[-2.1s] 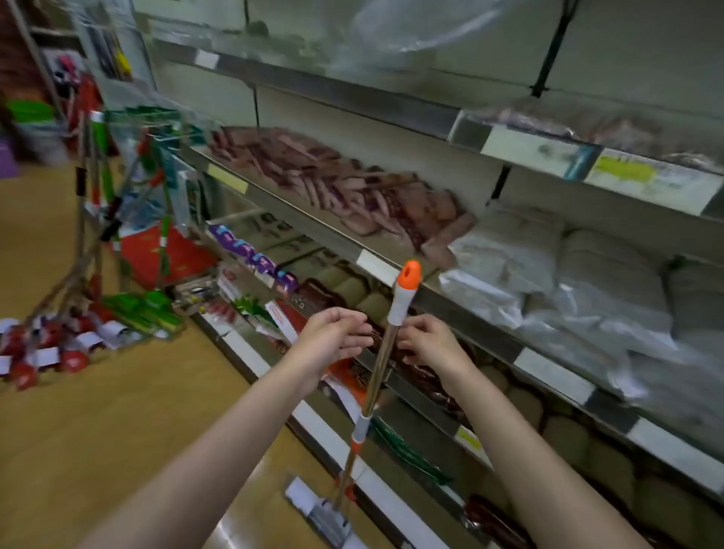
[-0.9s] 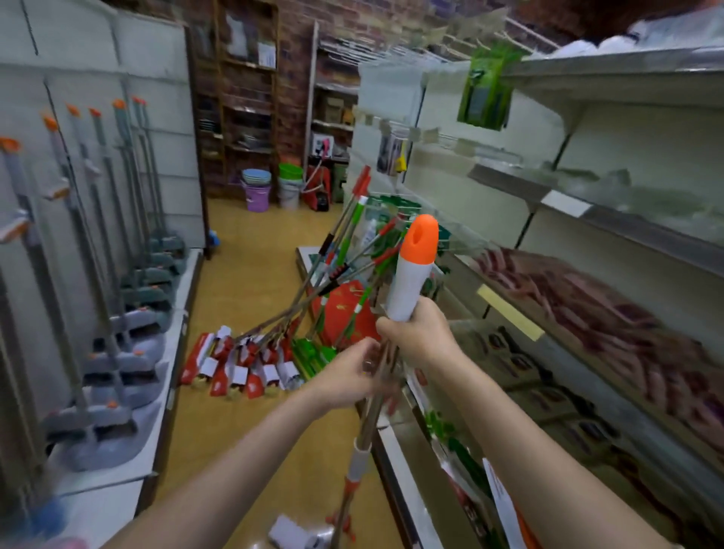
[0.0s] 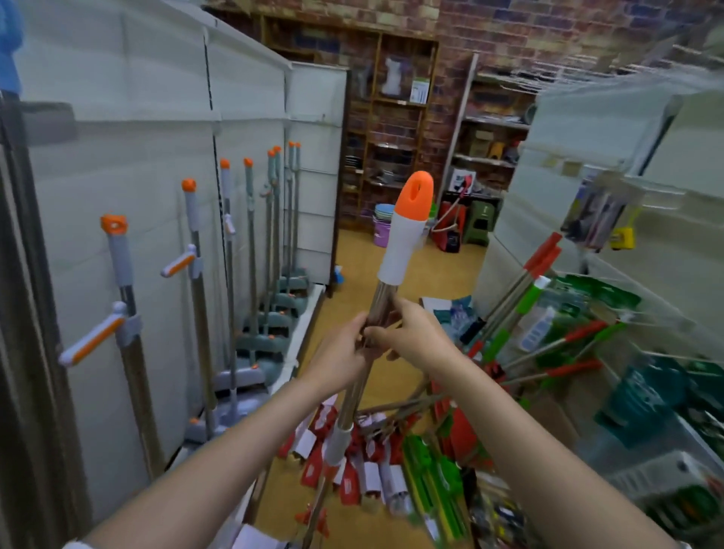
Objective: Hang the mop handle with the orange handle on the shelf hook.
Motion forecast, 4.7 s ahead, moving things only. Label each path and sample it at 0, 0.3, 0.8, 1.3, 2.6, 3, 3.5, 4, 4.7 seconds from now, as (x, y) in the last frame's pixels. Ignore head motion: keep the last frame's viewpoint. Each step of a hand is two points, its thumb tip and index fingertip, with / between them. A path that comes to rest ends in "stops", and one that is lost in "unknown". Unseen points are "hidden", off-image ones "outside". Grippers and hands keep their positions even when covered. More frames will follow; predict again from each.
mop with orange-tipped white handle: (338, 441) (325, 334) (351, 260) (378, 225) (385, 159) (403, 159) (448, 172) (482, 171) (500, 166)
left hand: (383, 342)/(388, 318) (359, 272)/(366, 253) (380, 227)/(388, 215) (403, 201)/(411, 189) (412, 155)/(419, 149) (434, 155)/(439, 148) (486, 159)/(490, 157) (520, 155)/(526, 150) (551, 134)/(551, 131)
right hand: (364, 326)/(370, 306) (343, 256)/(352, 241) (372, 214)/(379, 203) (397, 188)/(403, 181) (413, 147)/(413, 142) (433, 144)/(433, 141) (485, 152)/(487, 151) (524, 144)/(525, 142) (550, 124)/(550, 123)

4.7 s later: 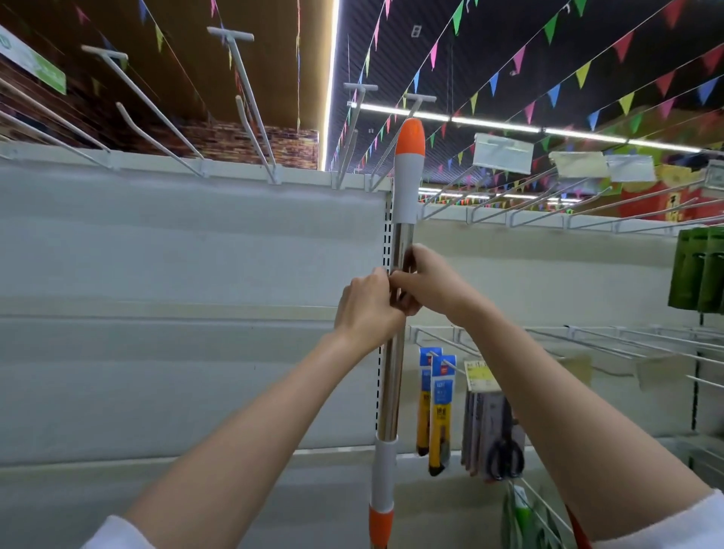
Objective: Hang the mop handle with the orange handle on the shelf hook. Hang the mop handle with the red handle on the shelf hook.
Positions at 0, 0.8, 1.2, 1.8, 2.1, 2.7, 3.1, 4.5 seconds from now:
mop with orange-tipped white handle: (384, 473) (378, 443) (374, 454) (385, 462) (395, 474) (400, 479) (371, 451) outside
left hand: (409, 299)/(390, 292) (407, 278)/(389, 276) (407, 295)/(393, 291) (419, 305)/(401, 297) (425, 304)/(407, 296) (417, 305)/(400, 304) (401, 305)/(385, 302) outside
right hand: (388, 274)/(401, 274) (387, 256)/(390, 256) (385, 262)/(391, 272) (400, 134)/(387, 155) (399, 131)/(392, 155) (383, 163)/(399, 153) (387, 217)/(409, 208) outside

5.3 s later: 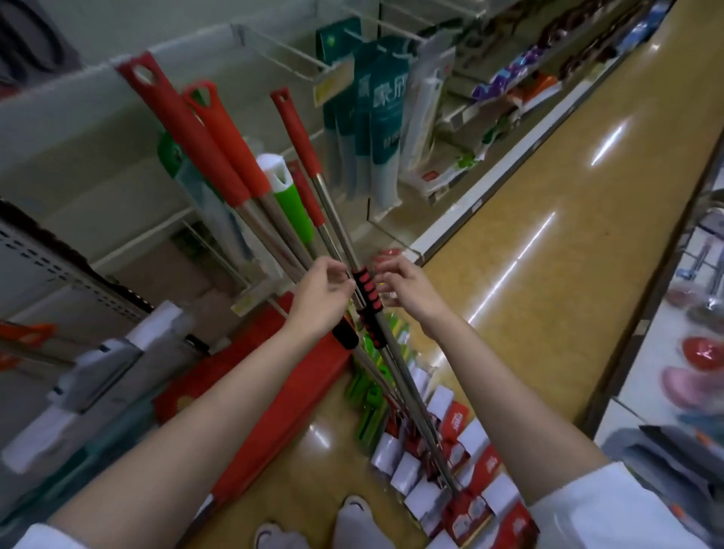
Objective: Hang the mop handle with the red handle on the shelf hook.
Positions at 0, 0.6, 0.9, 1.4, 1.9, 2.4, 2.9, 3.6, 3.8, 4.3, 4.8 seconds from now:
red-handled mop with black-red foam grip: (374, 328) (374, 328) (374, 328) (374, 328) (377, 328) (402, 344) (436, 389) outside outside outside hidden
left hand: (353, 275)/(348, 269) (425, 356)/(434, 348) (410, 339)/(416, 333) (345, 263)/(350, 273) (345, 264)/(346, 268) (384, 278)/(377, 279) (430, 321)/(427, 313) (546, 534)/(535, 496) outside outside unknown
right hand: (388, 274)/(377, 269) (473, 354)/(462, 347) (444, 339)/(433, 333) (383, 286)/(368, 281) (377, 285)/(358, 272) (388, 294)/(373, 286) (411, 346)/(413, 326) (516, 541)/(539, 548) outside outside unknown

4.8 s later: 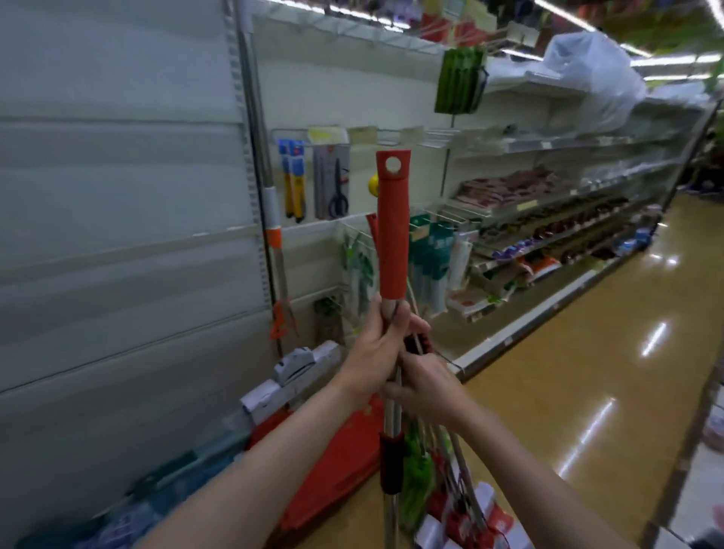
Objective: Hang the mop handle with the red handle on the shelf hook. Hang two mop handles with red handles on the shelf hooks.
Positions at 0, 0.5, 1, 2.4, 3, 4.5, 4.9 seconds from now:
red-handled mop with black-red foam grip: (391, 462) outside outside outside outside outside outside
left hand: (415, 302)/(418, 309) (100, 203)/(124, 214) outside outside unknown
right hand: (377, 384)/(386, 374) (106, 272)/(98, 245) outside outside outside outside (20, 252)/(32, 246)

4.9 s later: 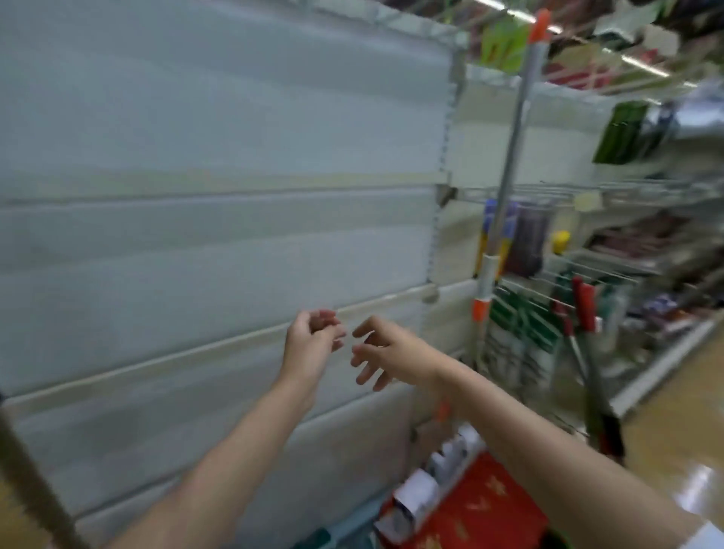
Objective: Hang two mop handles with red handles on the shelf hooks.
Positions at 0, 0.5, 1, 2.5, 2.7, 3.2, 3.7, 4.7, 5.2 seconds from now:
red-handled mop with black-red foam grip: (588, 391) (588, 391) (588, 391) (608, 428) (620, 424) outside outside outside outside
left hand: (339, 331)/(336, 317) (601, 354)/(606, 342) outside (596, 389)/(560, 389) (609, 383)/(578, 384) (712, 406)/(694, 404) outside outside outside
right hand: (354, 346)/(352, 335) (622, 361)/(613, 357) outside (695, 403)/(687, 413) (701, 407)/(694, 417) outside outside outside (461, 534)/(482, 455)

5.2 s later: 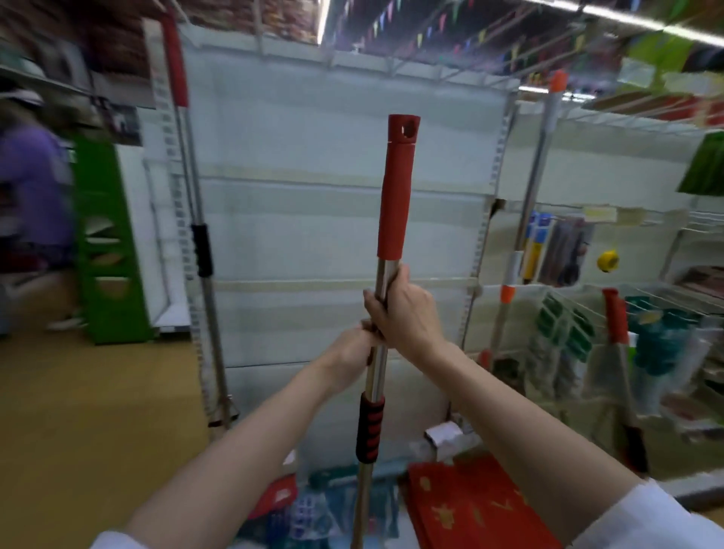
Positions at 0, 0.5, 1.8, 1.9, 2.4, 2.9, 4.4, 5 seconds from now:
red-handled mop with black-red foam grip: (370, 428) (233, 354) (81, 234) (69, 231) (56, 218) (91, 215) (138, 226) (152, 232)
left hand: (381, 347)/(399, 347) (217, 179)/(235, 169) (155, 45)/(145, 20) (153, 45)/(142, 14) (149, 50)/(137, 21) (132, 40)/(117, 16) outside outside
right hand: (365, 286)/(387, 276) (221, 205)/(245, 196) (111, 103)/(122, 94) (103, 101)/(117, 92) (101, 107)/(108, 96) (95, 101)/(104, 92) (131, 105)/(142, 106) (140, 108)/(149, 107)

